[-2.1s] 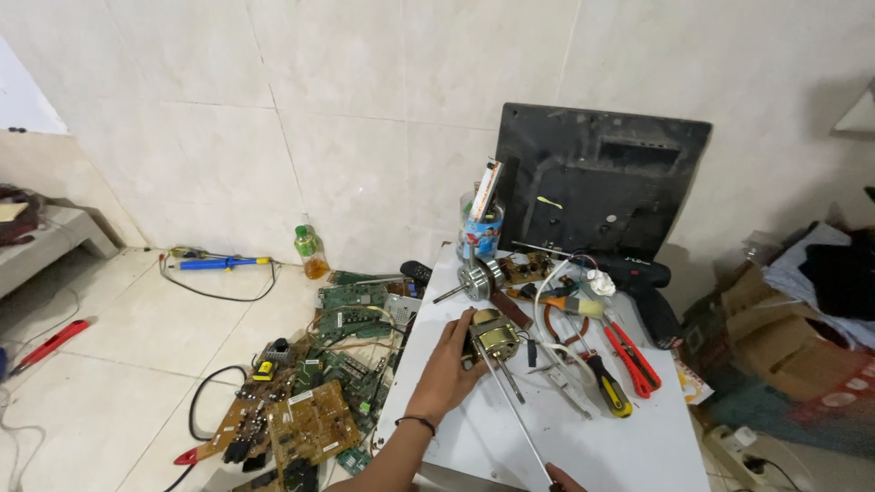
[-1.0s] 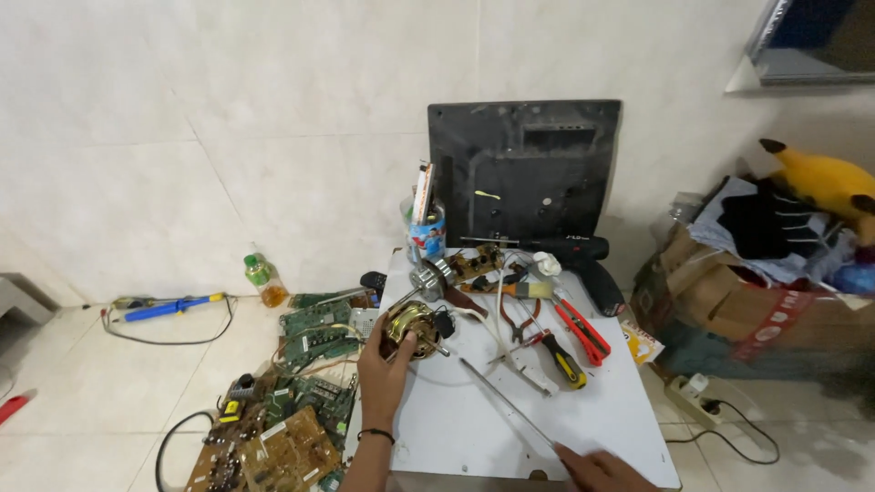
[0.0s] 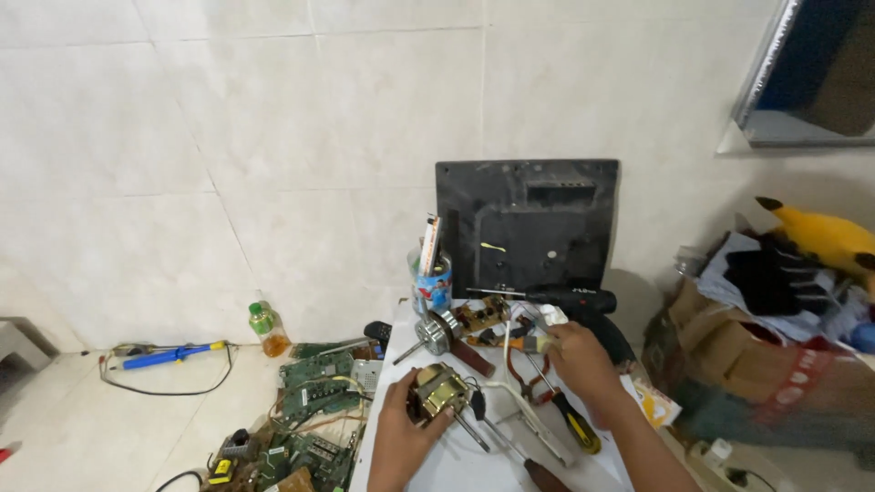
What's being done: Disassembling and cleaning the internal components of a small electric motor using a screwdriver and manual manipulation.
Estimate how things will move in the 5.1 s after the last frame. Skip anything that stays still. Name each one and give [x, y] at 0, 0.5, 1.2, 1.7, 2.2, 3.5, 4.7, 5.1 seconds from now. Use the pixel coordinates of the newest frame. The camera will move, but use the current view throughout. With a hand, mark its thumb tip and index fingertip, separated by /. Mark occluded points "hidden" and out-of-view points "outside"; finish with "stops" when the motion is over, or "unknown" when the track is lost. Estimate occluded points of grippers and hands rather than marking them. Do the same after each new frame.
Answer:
brass-colored electric motor with white cable: [440, 392] [437, 390] [459, 379] stops
paintbrush with orange handle: [530, 344] [545, 353] [495, 344] [500, 348] [496, 354] [522, 343] [534, 344] [507, 388]
left hand: [450, 415]/[418, 374] [450, 409]/[418, 369] [468, 407]/[459, 362] [475, 406]/[458, 358] [475, 405]/[458, 358] [478, 407]/[457, 359] [473, 396]/[454, 350] [452, 373]/[451, 350]
right hand: [553, 349]/[548, 333] [571, 362]/[568, 363] [493, 349]/[488, 333] [491, 358]/[483, 352] [492, 368]/[492, 368] [515, 355]/[510, 343] [525, 354]/[517, 341] [482, 406]/[475, 390]

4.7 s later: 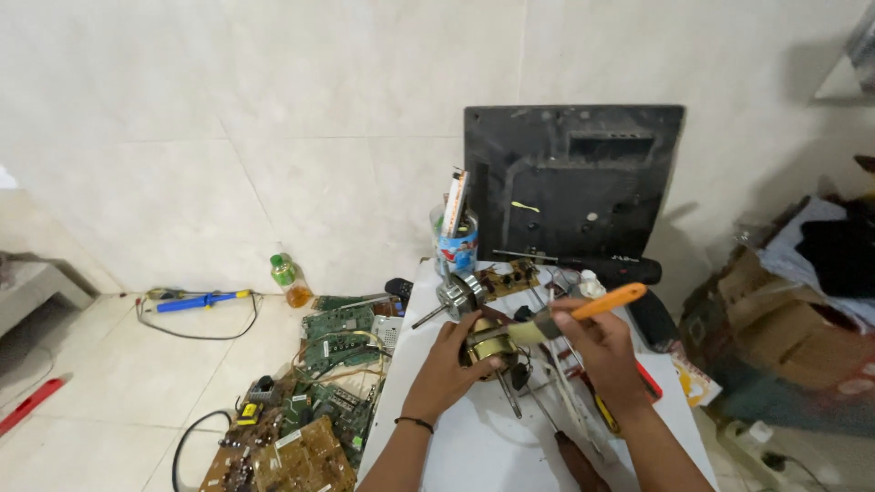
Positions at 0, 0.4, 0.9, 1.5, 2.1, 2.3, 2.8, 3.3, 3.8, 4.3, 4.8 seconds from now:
paintbrush with orange handle: [574, 314] [544, 360] [543, 354] [529, 356] [546, 325] [543, 324] [573, 309] [556, 319] [557, 321] [558, 316] [562, 311]
left hand: [501, 362]/[481, 312] [479, 337]/[479, 313] [477, 334]/[477, 312] [476, 333]/[474, 310] [470, 329]/[476, 314] [470, 330]/[478, 315] [499, 362]/[473, 314] stops
right hand: [560, 322]/[552, 308] [510, 375]/[503, 358] [518, 360]/[515, 342] [512, 365]/[505, 351] [529, 328]/[529, 314] [533, 327]/[532, 313] [556, 312]/[554, 302] [539, 331]/[529, 317] [560, 317]/[544, 312] [555, 317]/[539, 310] [565, 310]/[547, 303]

